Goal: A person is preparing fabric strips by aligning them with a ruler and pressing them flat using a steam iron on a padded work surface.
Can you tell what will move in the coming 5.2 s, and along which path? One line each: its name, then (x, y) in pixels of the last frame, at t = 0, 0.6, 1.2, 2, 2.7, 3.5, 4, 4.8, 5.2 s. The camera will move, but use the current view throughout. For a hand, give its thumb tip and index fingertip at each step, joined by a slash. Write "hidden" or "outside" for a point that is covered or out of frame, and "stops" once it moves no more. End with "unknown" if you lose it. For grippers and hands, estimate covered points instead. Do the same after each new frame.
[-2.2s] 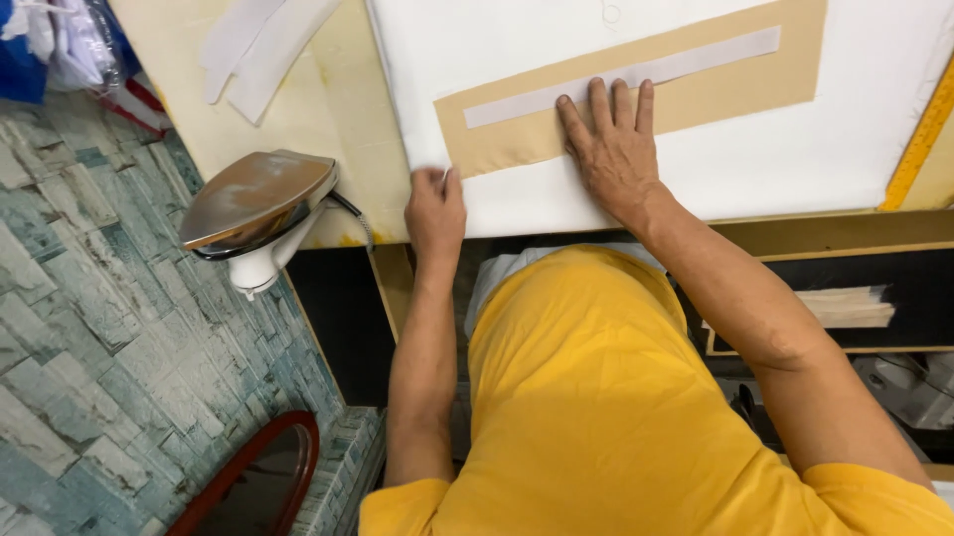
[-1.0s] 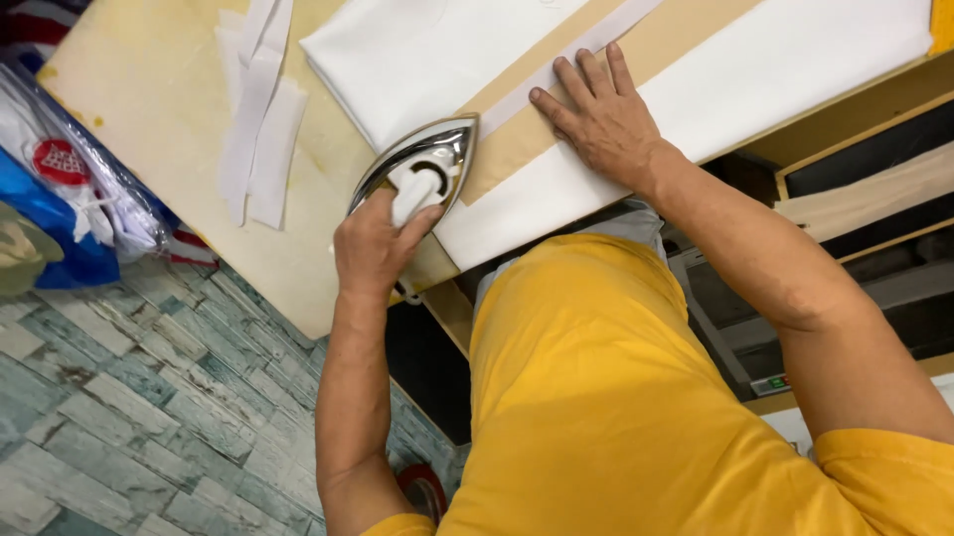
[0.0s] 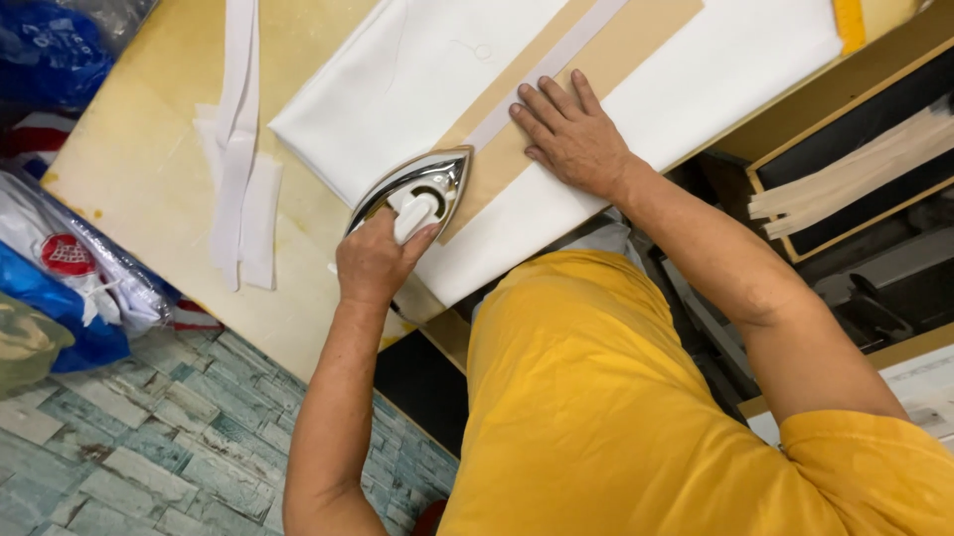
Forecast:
chrome iron with white handle: (408, 207) (412, 210) (420, 200) (432, 184) (438, 176) (442, 167) (444, 163) (463, 145) (471, 139)
left hand: (435, 229)/(391, 237) (434, 233)/(391, 237) (439, 228)/(396, 231) (453, 216)/(408, 217) (460, 207)/(415, 206) (472, 192)/(425, 201) (475, 185)/(428, 192) (488, 174)/(438, 180) (495, 166)/(443, 174)
right hand: (527, 151)/(513, 108) (593, 62)/outside (507, 122)/(514, 68) (566, 60)/(591, 2) (590, 48)/outside stops

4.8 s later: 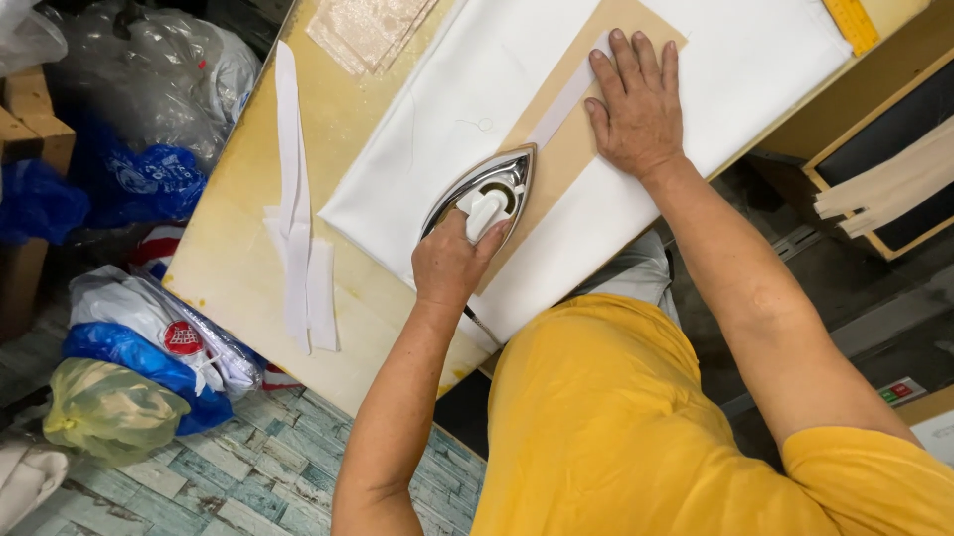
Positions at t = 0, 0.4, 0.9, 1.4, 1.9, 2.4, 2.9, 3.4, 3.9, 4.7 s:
chrome iron with white handle: (479, 207) (484, 201) (490, 191) (494, 179) (504, 165) (514, 152) (523, 143) (525, 136) (536, 121) (549, 110)
left hand: (506, 228)/(462, 239) (510, 221)/(465, 234) (516, 213)/(470, 227) (524, 202)/(477, 217) (533, 189)/(485, 202) (542, 178)/(491, 194) (548, 171)/(499, 187) (557, 163)/(504, 181) (565, 150)/(512, 169) (582, 135)/(528, 157)
right hand: (589, 100)/(594, 55) (588, 100)/(595, 55) (589, 97)/(595, 54) (591, 96)/(598, 52) (593, 95)/(600, 51) (611, 90)/(619, 40) (652, 81)/(672, 21) (652, 78)/(673, 19) (655, 76)/(678, 16) (699, 69)/(703, 17)

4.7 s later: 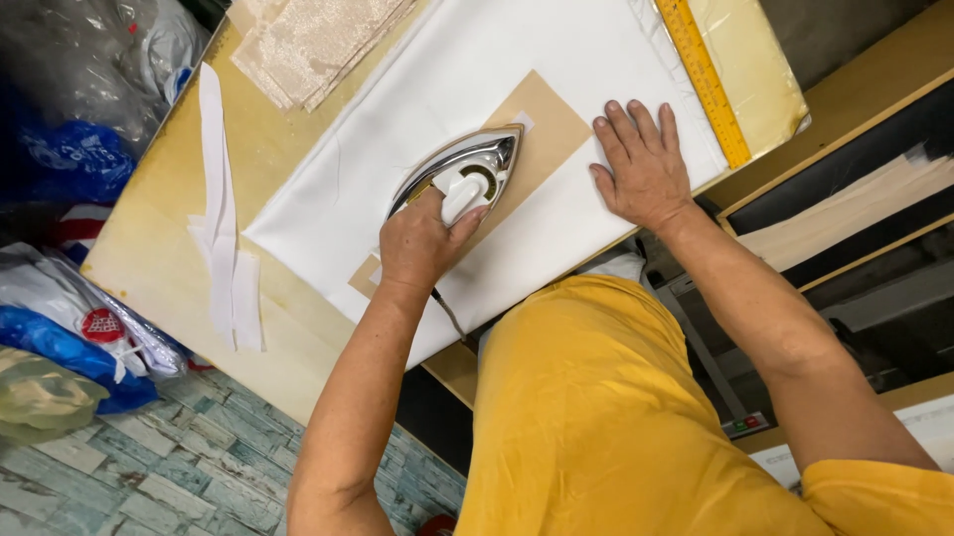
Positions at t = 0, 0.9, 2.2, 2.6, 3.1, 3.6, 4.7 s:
chrome iron with white handle: (456, 182) (478, 166) (484, 163) (487, 154) (497, 152) (498, 156) (486, 162)
yellow ruler: (696, 64) (696, 64) (696, 64) (696, 64) (696, 64) (673, 3) (727, 29)
left hand: (482, 211)/(435, 219) (506, 194)/(465, 198) (523, 181)/(477, 186) (519, 164)/(477, 178) (530, 162)/(484, 173) (534, 165)/(489, 176) (540, 158)/(491, 171)
right hand: (592, 164)/(598, 120) (593, 164)/(598, 119) (591, 168)/(596, 121) (592, 165)/(597, 120) (594, 166)/(598, 120) (682, 89)/(703, 41) (756, 68)/(761, 41)

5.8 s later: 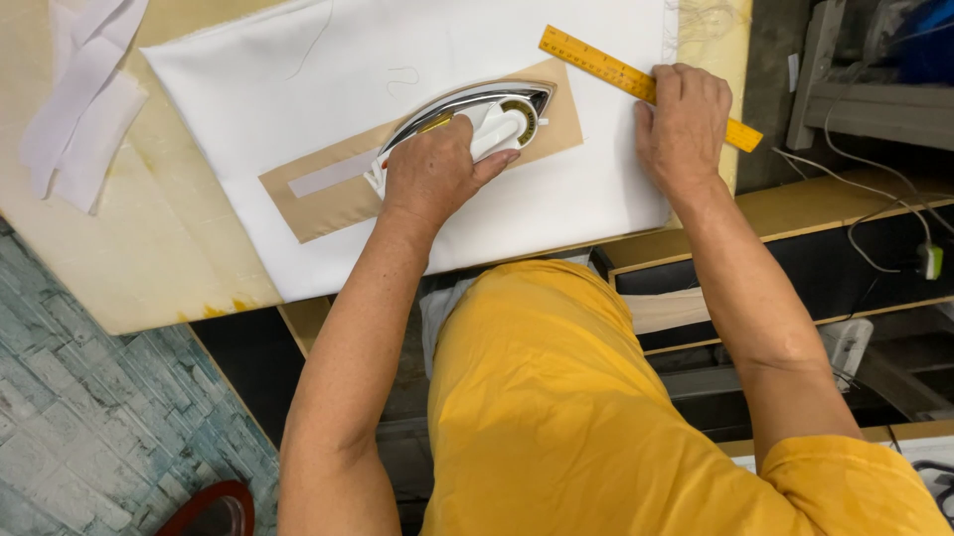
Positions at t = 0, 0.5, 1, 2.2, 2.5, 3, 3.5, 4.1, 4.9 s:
chrome iron with white handle: (467, 130) (467, 127) (463, 132) (458, 134) (472, 125) (459, 131) (400, 160) (392, 162) (375, 169)
yellow ruler: (650, 88) (674, 74) (721, 11) (697, 56) (703, 55) (689, 61) (631, 76) (610, 80) (611, 75)
left hand: (512, 156)/(455, 154) (513, 155)/(456, 154) (511, 157)/(453, 158) (504, 162)/(448, 161) (518, 153)/(461, 152) (509, 157)/(454, 154) (441, 188)/(388, 187) (429, 193)/(376, 193) (407, 199)/(355, 200)
right hand: (643, 102)/(657, 71) (652, 74)/(660, 72) (710, 21)/outside (675, 71)/(655, 31) (675, 74)/(659, 33) (657, 75)/(641, 43) (598, 102)/(579, 69) (540, 144)/(551, 95) (539, 136)/(552, 81)

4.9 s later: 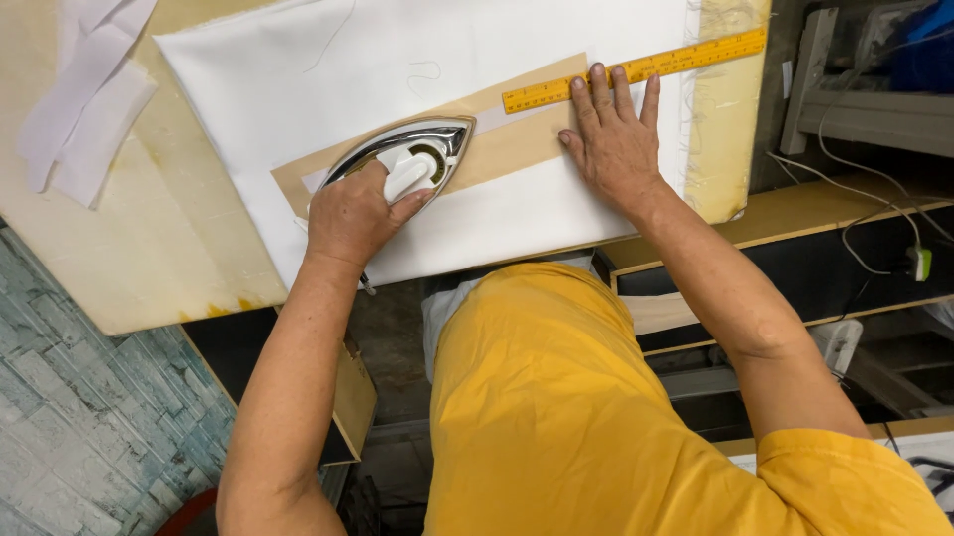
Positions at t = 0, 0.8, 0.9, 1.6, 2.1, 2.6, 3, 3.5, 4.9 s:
chrome iron with white handle: (395, 164) (391, 166) (387, 166) (351, 178) (353, 178) (352, 179) (347, 182) (318, 196) (301, 200)
yellow ruler: (637, 71) (613, 89) (613, 87) (579, 86) (579, 88) (574, 94) (570, 89) (571, 94) (526, 102)
left hand: (428, 194)/(374, 195) (428, 196)/(373, 199) (426, 197)/(372, 198) (386, 206)/(333, 208) (385, 206)/(332, 208) (383, 206)/(332, 206) (380, 210)/(332, 206) (350, 224)/(302, 220) (336, 233)/(289, 230)
right hand: (560, 132)/(574, 77) (544, 153)/(554, 100) (545, 152)/(555, 98) (509, 145)/(522, 94) (515, 147)/(524, 95) (508, 152)/(518, 100) (508, 147)/(515, 97) (511, 152)/(517, 102) (467, 157)/(475, 109)

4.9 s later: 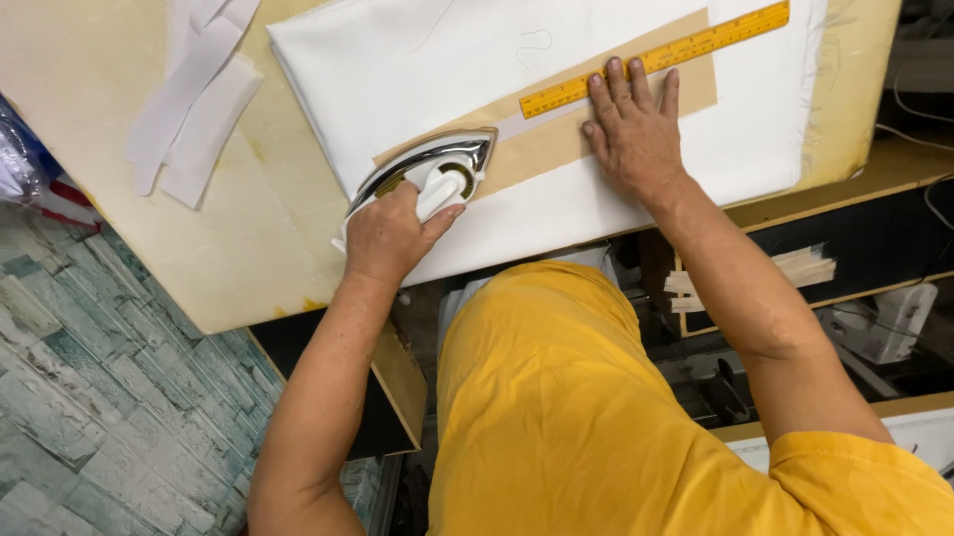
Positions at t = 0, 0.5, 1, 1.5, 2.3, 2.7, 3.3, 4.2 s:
chrome iron with white handle: (422, 180) (422, 176) (430, 173) (432, 173) (413, 182) (393, 192) (425, 167) (369, 209)
yellow ruler: (656, 60) (649, 63) (651, 67) (641, 79) (647, 79) (615, 79) (658, 67) (588, 91)
left hand: (459, 211)/(409, 212) (459, 208)/(404, 210) (464, 203)/(411, 205) (464, 204)/(418, 201) (441, 212)/(394, 206) (419, 222)/(373, 219) (455, 202)/(405, 198) (398, 239)/(351, 241)
right hand: (586, 125)/(593, 74) (586, 124)/(593, 72) (588, 125)/(592, 75) (577, 140)/(581, 93) (574, 136)/(582, 87) (545, 143)/(550, 91) (607, 122)/(609, 67) (526, 153)/(528, 103)

